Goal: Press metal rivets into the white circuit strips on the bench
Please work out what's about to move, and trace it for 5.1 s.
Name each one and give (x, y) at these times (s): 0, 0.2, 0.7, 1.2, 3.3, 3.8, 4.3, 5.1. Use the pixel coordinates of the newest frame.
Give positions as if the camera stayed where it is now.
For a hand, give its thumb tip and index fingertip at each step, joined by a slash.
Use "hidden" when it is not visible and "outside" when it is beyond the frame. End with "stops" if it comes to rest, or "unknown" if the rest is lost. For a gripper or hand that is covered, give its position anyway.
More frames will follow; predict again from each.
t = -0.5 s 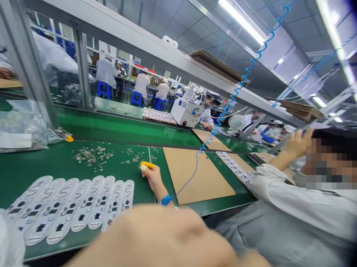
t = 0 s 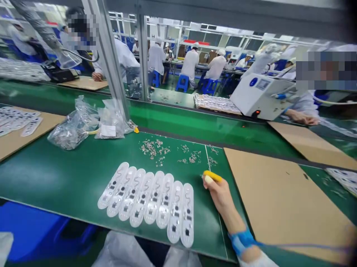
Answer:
white circuit strip: (188, 215) (188, 215) (185, 206) (186, 205) hidden (189, 209) stops
right hand: (202, 176)/(200, 173) (200, 179)/(199, 179) (183, 194)/(181, 198) (182, 197)/(181, 199) (211, 173)/(209, 172) unknown

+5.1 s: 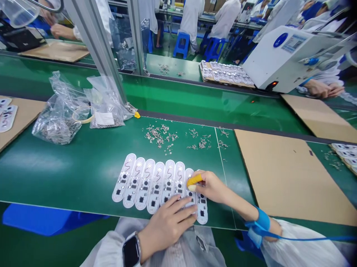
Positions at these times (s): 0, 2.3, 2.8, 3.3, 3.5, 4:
right hand: (190, 186)/(187, 189) (232, 159)/(230, 163) unknown

